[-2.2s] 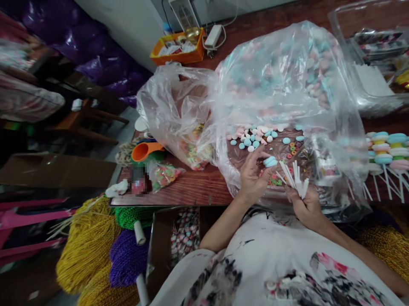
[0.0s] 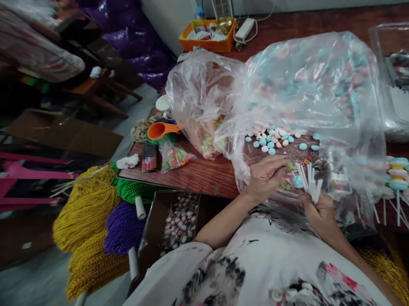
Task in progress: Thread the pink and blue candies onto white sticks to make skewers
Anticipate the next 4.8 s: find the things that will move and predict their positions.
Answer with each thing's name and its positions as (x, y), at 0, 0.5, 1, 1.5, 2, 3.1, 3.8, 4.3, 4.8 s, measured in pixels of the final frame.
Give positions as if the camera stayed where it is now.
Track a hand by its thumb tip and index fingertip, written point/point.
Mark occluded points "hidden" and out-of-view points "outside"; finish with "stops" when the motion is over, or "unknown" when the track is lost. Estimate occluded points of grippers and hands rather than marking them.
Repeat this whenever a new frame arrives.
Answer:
bundle of white sticks: (313, 185) (316, 185) (326, 184) (341, 179) (339, 177) (338, 179) (353, 180) (344, 180) (339, 188)
blue round candy: (298, 181) (296, 181) (312, 180) (326, 177) (323, 175) (323, 175) (334, 175) (327, 175) (322, 181)
white skewer stick: (294, 174) (291, 173) (304, 169) (323, 163) (320, 163) (320, 163) (332, 164) (325, 163) (319, 169)
orange candy ring: hidden hidden (306, 176) (324, 170) (321, 169) (321, 169) (334, 168) (325, 168) (320, 175)
left hand: (289, 170)/(291, 163) (287, 163)/(285, 152) (313, 181)/(307, 163) (251, 143)/(254, 135) (253, 137)/(253, 136) (294, 136)/(298, 132) (296, 141)/(300, 140) (289, 156)/(292, 156) (287, 158)/(295, 156)
right hand: (300, 193)/(298, 197) (297, 189)/(300, 203) (307, 188)/(307, 192) (320, 182)/(323, 196) (320, 183)/(320, 194) (321, 183)/(320, 192) (328, 181)/(327, 196) (323, 181)/(321, 192) (318, 188)/(317, 193)

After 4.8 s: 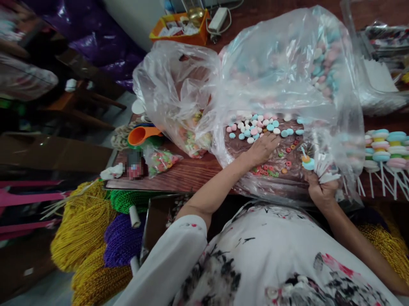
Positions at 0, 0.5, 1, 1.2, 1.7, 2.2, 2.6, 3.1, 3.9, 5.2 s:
bundle of white sticks: (325, 168) (303, 170) (301, 174) (301, 177) (301, 177) (315, 180) (338, 168) (340, 167) (322, 160) (340, 172)
blue round candy: (309, 164) (290, 170) (290, 174) (289, 175) (289, 175) (297, 177) (318, 165) (320, 164) (306, 161) (321, 168)
white skewer stick: (304, 153) (280, 159) (282, 164) (282, 165) (283, 166) (291, 169) (317, 152) (319, 151) (299, 148) (319, 155)
green candy ring: hidden (285, 166) (286, 170) (285, 171) (285, 172) (303, 166) (317, 161) (319, 160) (303, 157) (320, 165)
orange candy ring: (306, 159) (283, 165) (284, 168) (283, 169) (283, 169) (302, 164) (316, 160) (319, 160) (302, 155) (320, 163)
white round candy: hidden (267, 149) (270, 153) (271, 156) (274, 157) (290, 168) (316, 154) (320, 152) (300, 150) (320, 157)
left hand: (273, 146)/(281, 144) (269, 152)/(266, 139) (274, 160)/(269, 151) (271, 163)/(273, 156) (276, 164)/(278, 154) (293, 176)/(296, 166) (285, 146)/(296, 139) (287, 150)/(290, 149) (265, 146)/(265, 147) (285, 149)/(285, 151)
right hand: (305, 171)/(306, 177) (292, 180)/(293, 186) (296, 184)/(294, 189) (297, 186)/(295, 190) (292, 184)/(292, 192) (298, 189)/(302, 201) (313, 170)/(318, 186) (315, 170)/(318, 186) (304, 169)/(308, 181) (317, 175)/(320, 190)

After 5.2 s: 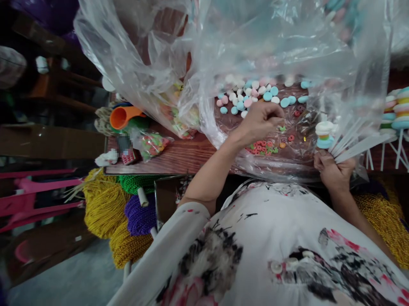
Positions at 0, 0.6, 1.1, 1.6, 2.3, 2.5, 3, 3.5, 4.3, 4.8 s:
bundle of white sticks: (346, 145) (327, 149) (305, 155) (310, 158) (316, 148) (327, 139) (321, 140) (336, 140) (350, 139) (348, 147)
blue round candy: (325, 143) (309, 148) (302, 147) (307, 147) (302, 145) (301, 136) (298, 138) (315, 138) (325, 137) (323, 141)
white skewer stick: (324, 128) (301, 137) (292, 139) (293, 140) (291, 137) (285, 122) (288, 129) (309, 124) (324, 119) (320, 124)
green candy ring: (324, 139) (306, 145) hidden hidden (297, 142) (295, 132) (295, 136) (313, 134) (324, 132) (322, 136)
orange candy ring: (324, 137) (305, 144) hidden hidden (295, 141) (292, 130) hidden hidden hidden hidden
white round candy: (325, 129) (301, 137) (291, 139) (292, 139) (289, 137) (287, 124) (290, 132) (310, 126) (325, 124) (321, 128)
orange candy ring: hidden hidden hidden hidden hidden hidden hidden (309, 122) (324, 119) (320, 123)
left hand: (284, 122)/(283, 125) (293, 130)/(288, 132) (280, 131)/(277, 130) (282, 135)/(278, 130) (285, 137)/(278, 132) (289, 121)/(284, 107) (294, 130)/(287, 130) (248, 144)/(251, 148) (295, 117)/(299, 118) (280, 138)/(280, 140)
right hand: (318, 151)/(321, 166) (311, 158)/(314, 167) (311, 161)/(303, 157) (316, 165)/(308, 156) (307, 157)/(304, 160) (301, 152)/(299, 154) (297, 146)/(298, 159) (311, 148)/(312, 160) (319, 144)/(318, 158) (316, 150)/(316, 160)

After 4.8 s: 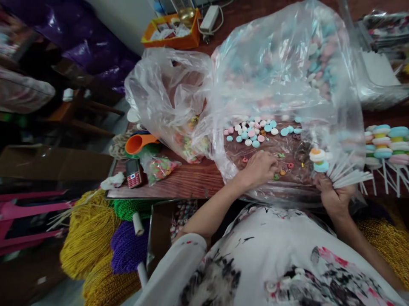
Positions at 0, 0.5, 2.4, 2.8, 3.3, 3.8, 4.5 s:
bundle of white sticks: (343, 173) (350, 167) (333, 170) (335, 171) (334, 172) (313, 173) (298, 181)
blue round candy: (321, 167) (328, 164) (312, 170) (313, 170) (312, 171) (301, 174) (291, 180)
white skewer stick: (316, 152) (326, 149) (307, 156) (310, 157) (309, 157) (291, 162) (281, 168)
green candy ring: (319, 162) (327, 160) hidden hidden hidden hidden hidden
white round candy: (318, 156) (327, 153) (308, 162) (310, 162) (310, 162) (293, 166) (284, 173)
orange candy ring: (316, 151) (326, 148) (308, 158) (310, 158) (309, 158) (291, 164) (280, 168)
blue and white round candy: hidden hidden hidden hidden hidden (273, 148) (272, 160)
right hand: (316, 175)/(317, 184) (323, 172)/(323, 183) (310, 175)/(313, 189) (312, 174)/(315, 190) (312, 175)/(315, 191) (302, 182)/(306, 193) (303, 191)/(297, 191)

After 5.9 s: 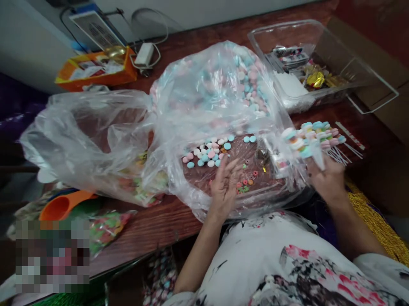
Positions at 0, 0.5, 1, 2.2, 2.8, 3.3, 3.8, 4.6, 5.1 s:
bundle of white sticks: (318, 156) (347, 136) (276, 178) (271, 173) (273, 175) (269, 176) (263, 186) (262, 185) (290, 170)
blue round candy: (306, 152) (333, 141) hidden hidden hidden hidden hidden hidden hidden
white skewer stick: (298, 144) (330, 136) hidden hidden hidden hidden hidden hidden hidden
white round candy: (297, 144) (329, 132) hidden hidden hidden hidden hidden hidden hidden
blue and white round candy: (289, 133) (325, 123) hidden hidden hidden hidden hidden hidden hidden
pink and blue round candy: hidden hidden hidden hidden (230, 172) (230, 176) (229, 172) (228, 181) (272, 165)
white skewer stick: hidden hidden hidden (255, 170) (249, 174) (252, 176) (247, 183) (245, 183) (276, 171)
left hand: (235, 175)/(227, 156) (236, 188)/(238, 179) (234, 179)/(237, 177) (223, 161)/(228, 158) (236, 177)/(232, 168) (238, 181)/(232, 173) (232, 181)/(234, 177) (233, 185)/(229, 180) (233, 174)/(237, 170)
right hand: (308, 161)/(308, 164) (346, 144)/(341, 146) (259, 181)/(254, 180) (261, 179)/(260, 181) (262, 185)/(263, 185) (264, 187)/(268, 190) (256, 195)/(258, 200) (247, 197)/(247, 199) (271, 176)/(274, 178)

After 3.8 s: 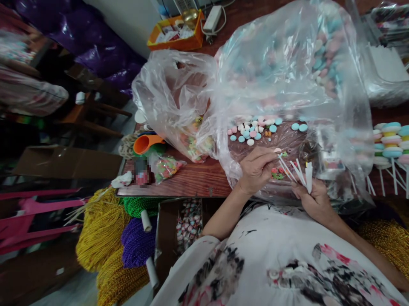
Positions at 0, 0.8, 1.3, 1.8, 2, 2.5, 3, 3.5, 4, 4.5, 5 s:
bundle of white sticks: (305, 177) (306, 176) (347, 171) (344, 170) (345, 173) (335, 174) (334, 176) (329, 171) (331, 172) (329, 179) (324, 180)
pink and blue round candy: (277, 151) (273, 159) (324, 159) (324, 159) (321, 161) (311, 165) (306, 170) (307, 164) (308, 165) (306, 170) (304, 172)
white skewer stick: (287, 168) (286, 168) (326, 167) (326, 168) (324, 169) (307, 155) (299, 164) (301, 156) (303, 155) (299, 161) (297, 164)
left hand: (277, 161)/(280, 157) (276, 165)/(275, 159) (277, 154)/(282, 152) (290, 148)/(293, 150) (291, 149)/(291, 150) (293, 156)/(285, 157) (293, 162)/(282, 161) (278, 200)/(273, 199) (256, 186)/(256, 186) (254, 188)/(255, 189) (258, 180)/(256, 182)
right hand: (294, 183)/(293, 188) (285, 182)/(282, 183) (318, 170)/(319, 173) (319, 170)/(321, 174) (317, 173)/(317, 178) (312, 178)/(311, 182) (311, 181)/(310, 188) (309, 176)/(311, 185) (311, 177)/(311, 183) (309, 182)/(308, 189) (307, 184)/(307, 185)

